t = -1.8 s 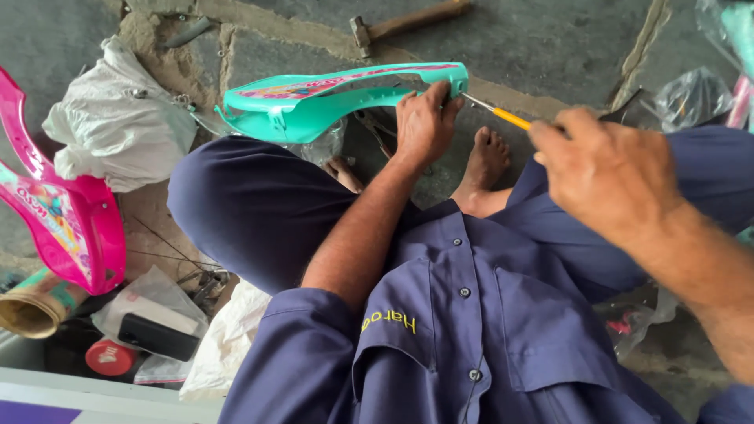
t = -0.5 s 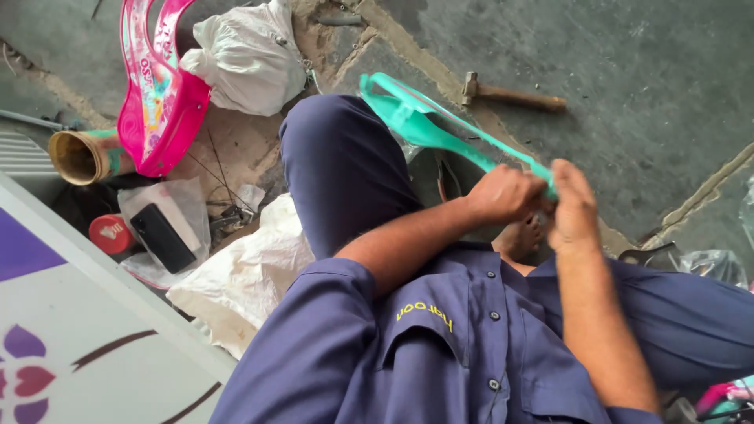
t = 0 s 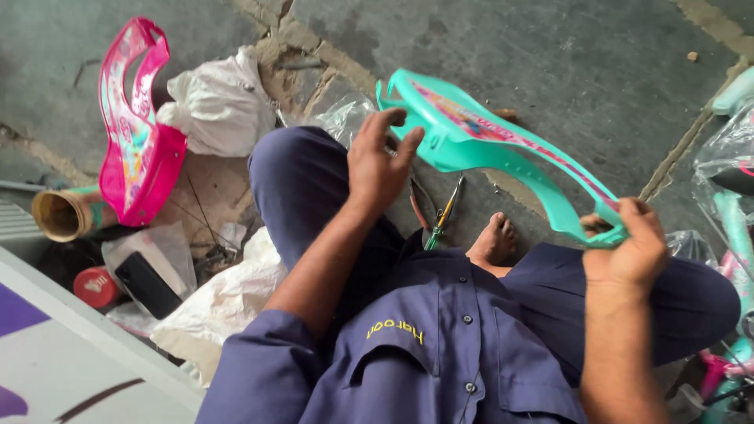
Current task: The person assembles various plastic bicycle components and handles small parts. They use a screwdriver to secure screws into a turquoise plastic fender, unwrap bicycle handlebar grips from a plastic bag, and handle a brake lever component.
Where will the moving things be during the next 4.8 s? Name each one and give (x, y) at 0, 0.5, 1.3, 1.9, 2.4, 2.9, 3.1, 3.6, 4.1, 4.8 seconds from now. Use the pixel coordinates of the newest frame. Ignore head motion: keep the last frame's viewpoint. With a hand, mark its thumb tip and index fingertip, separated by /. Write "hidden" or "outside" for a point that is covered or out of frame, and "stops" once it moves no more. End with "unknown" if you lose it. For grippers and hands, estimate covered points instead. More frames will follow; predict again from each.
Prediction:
turquoise plastic bicycle fender: (489, 144) (488, 110) (421, 129) (342, 113) (345, 105) (333, 105) (330, 102) (314, 99) (268, 89) (263, 106)
small metal screw: hidden hidden hidden hidden hidden hidden hidden hidden (502, 185) (450, 179)
left hand: (424, 137)/(408, 117) (446, 163)/(417, 105) (401, 189)/(407, 168) (385, 190)/(359, 157) (369, 180)/(367, 171) (361, 172)/(365, 156) (358, 170)/(355, 154) (336, 174)/(340, 173) (313, 156)/(313, 149) (325, 156)/(322, 153)
right hand: (628, 203)/(623, 199) (635, 218)/(627, 218) (620, 168)/(613, 162) (397, 167)/(392, 134) (377, 153)/(369, 125) (375, 146)/(366, 121) (367, 147)/(358, 122) (427, 177)/(435, 157) (509, 187)/(514, 183) (491, 172)/(494, 171)

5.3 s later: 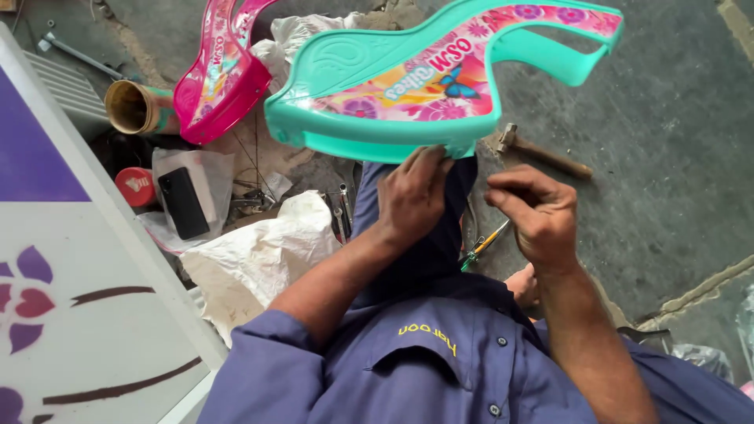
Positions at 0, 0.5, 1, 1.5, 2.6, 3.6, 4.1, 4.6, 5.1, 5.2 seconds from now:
turquoise plastic bicycle fender: (412, 82) (407, 84) (403, 81) (407, 82) (404, 86) (398, 97) (409, 96) (403, 96) (425, 104) (430, 103)
yellow screwdriver with green handle: (483, 246) (483, 246) (483, 246) (483, 246) (483, 246) (483, 246) (492, 248) (522, 247) (541, 252) (539, 266)
small metal screw: (488, 188) (450, 159) (443, 158) (449, 159) (449, 161) hidden hidden hidden hidden hidden
left hand: (448, 161)/(443, 150) (440, 161)/(437, 147) (437, 161)/(435, 144) (439, 162)/(436, 144) (442, 166)/(438, 144) (441, 168)/(436, 155) (446, 170)/(440, 157) (450, 166)/(445, 156) (466, 174)/(462, 161) (470, 174)/(467, 163)
right hand: (496, 192)/(493, 180) (452, 168)/(458, 159) (444, 166)/(452, 160) (451, 163)/(462, 156) (456, 163)/(478, 150) (490, 176)/(500, 173) (457, 275)/(464, 258) (508, 272)/(528, 243) (542, 288)/(552, 262) (548, 302)/(559, 271)

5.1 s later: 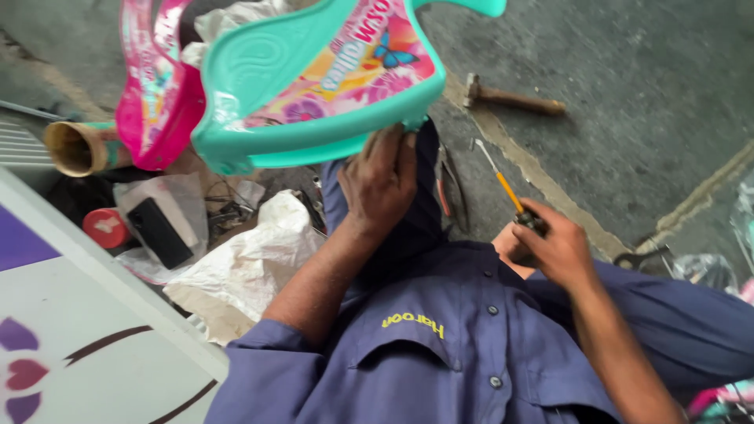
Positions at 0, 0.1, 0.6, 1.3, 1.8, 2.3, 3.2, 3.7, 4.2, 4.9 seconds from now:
turquoise plastic bicycle fender: (348, 73) (353, 70) (347, 68) (348, 70) (347, 74) (349, 69) (360, 71) (360, 69) (365, 75) (356, 69)
yellow screwdriver with green handle: (511, 196) (509, 211) (486, 206) (486, 207) (482, 206) (484, 207) (495, 207) (485, 209) stops
left hand: (409, 137)/(402, 125) (414, 137)/(408, 126) (415, 138)/(407, 123) (415, 138)/(409, 121) (413, 138)/(407, 120) (411, 136)/(406, 117) (417, 140)/(416, 121) stops
right hand: (518, 231)/(523, 203) (523, 245)/(528, 212) (497, 249)/(507, 221) (502, 247)/(507, 222) (496, 254)/(513, 217) (513, 239)/(503, 217) (507, 247)/(532, 218) (509, 246)/(507, 221) (501, 257)/(509, 225) (504, 247)/(507, 224)

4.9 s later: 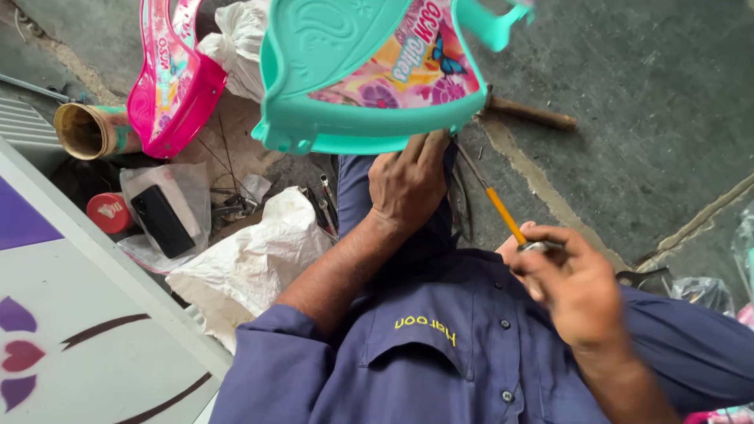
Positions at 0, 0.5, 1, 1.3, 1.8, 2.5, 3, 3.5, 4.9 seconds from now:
turquoise plastic bicycle fender: (391, 66) (395, 62) (458, 92) (494, 137) (527, 168) (538, 191) (530, 189) (516, 87) (546, 47)
yellow screwdriver with green handle: (507, 218) (503, 221) (616, 201) (607, 178) (678, 203) (672, 212) (651, 210) (616, 164) (450, 221)
left hand: (439, 146)/(446, 125) (437, 147)/(446, 124) (483, 163)/(482, 145) (518, 207)/(521, 188) (465, 151)/(448, 96) (476, 176)/(490, 150) (472, 174)/(484, 160) (456, 133)/(455, 106) (513, 103)/(515, 84)
right hand: (523, 255)/(527, 233) (522, 255)/(517, 233) (547, 220)/(563, 205) (541, 198)/(564, 191) (614, 220)/(633, 213) (617, 228)/(631, 222) (603, 225)/(615, 220) (566, 191)/(580, 183) (533, 201)/(534, 201)

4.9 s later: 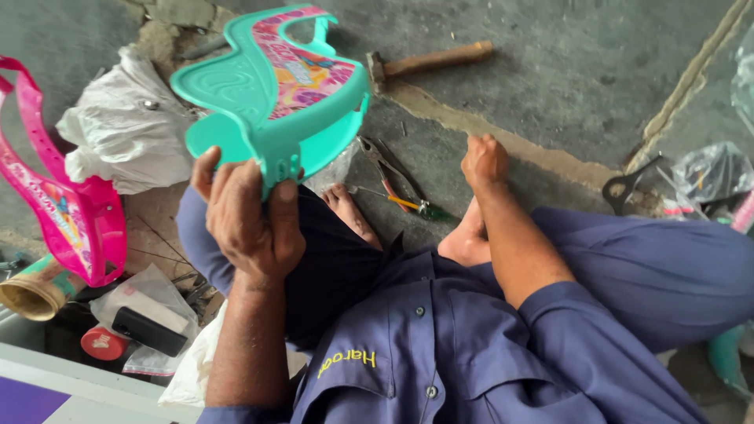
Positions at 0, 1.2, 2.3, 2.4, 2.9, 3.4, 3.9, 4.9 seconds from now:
turquoise plastic bicycle fender: (283, 97) (235, 188) (233, 188) (232, 185) (237, 173) (228, 173) (229, 175) (226, 179)
small metal screw: hidden (307, 216) (298, 216) (296, 214) (300, 208) (290, 204) hidden hidden
left hand: (287, 177)/(274, 158) (284, 224)/(262, 206) (287, 227)/(271, 205) (288, 226)/(272, 205) (293, 219)/(279, 195) (286, 219)/(266, 192) (279, 212)/(259, 188) (263, 211)/(240, 192)
right hand: (472, 147)/(474, 146) (312, 209)/(310, 200) (301, 214)/(304, 177) (300, 215)/(302, 176) (304, 207)/(307, 176) (290, 204)/(305, 193) (275, 206)/(275, 201) (367, 205)/(367, 197)

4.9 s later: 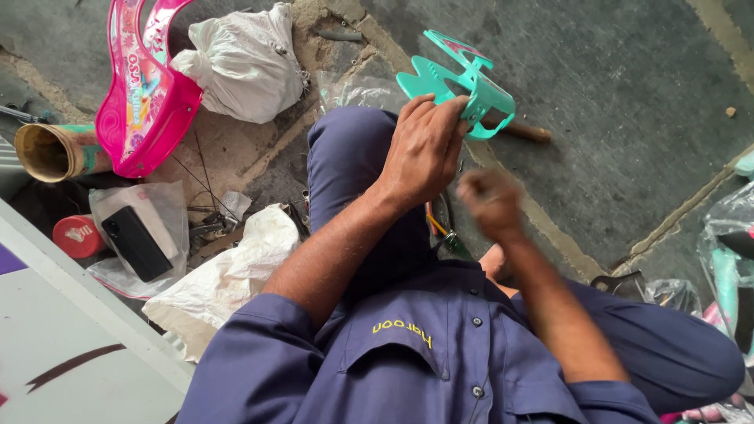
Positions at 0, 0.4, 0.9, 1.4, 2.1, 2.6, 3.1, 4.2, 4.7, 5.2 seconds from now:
turquoise plastic bicycle fender: (462, 86) (470, 83) (482, 84) (490, 101) (535, 83) (536, 61) (523, 50) (497, 83) (492, 78) (490, 79)
yellow screwdriver with green handle: (439, 226) (445, 233) (469, 218) (599, 217) (480, 206) (468, 209) stops
small metal screw: hidden hidden hidden hidden hidden (631, 117) hidden (512, 120) (504, 116) (499, 116)
left hand: (463, 127)/(468, 100) (462, 121)/(465, 95) (471, 121)/(474, 96) (486, 128)/(493, 105) (501, 122)/(507, 98) (488, 112)/(499, 97) (473, 102)/(481, 83) (497, 116)/(501, 92) stops
right hand: (462, 191)/(465, 184) (448, 254)/(447, 257) (477, 240)/(478, 222) (610, 256)/(615, 229) (489, 224)/(494, 210) (607, 147)/(632, 120) (595, 149)/(596, 143) (519, 125)/(517, 111) (510, 116)/(512, 106) (504, 113)/(508, 106)

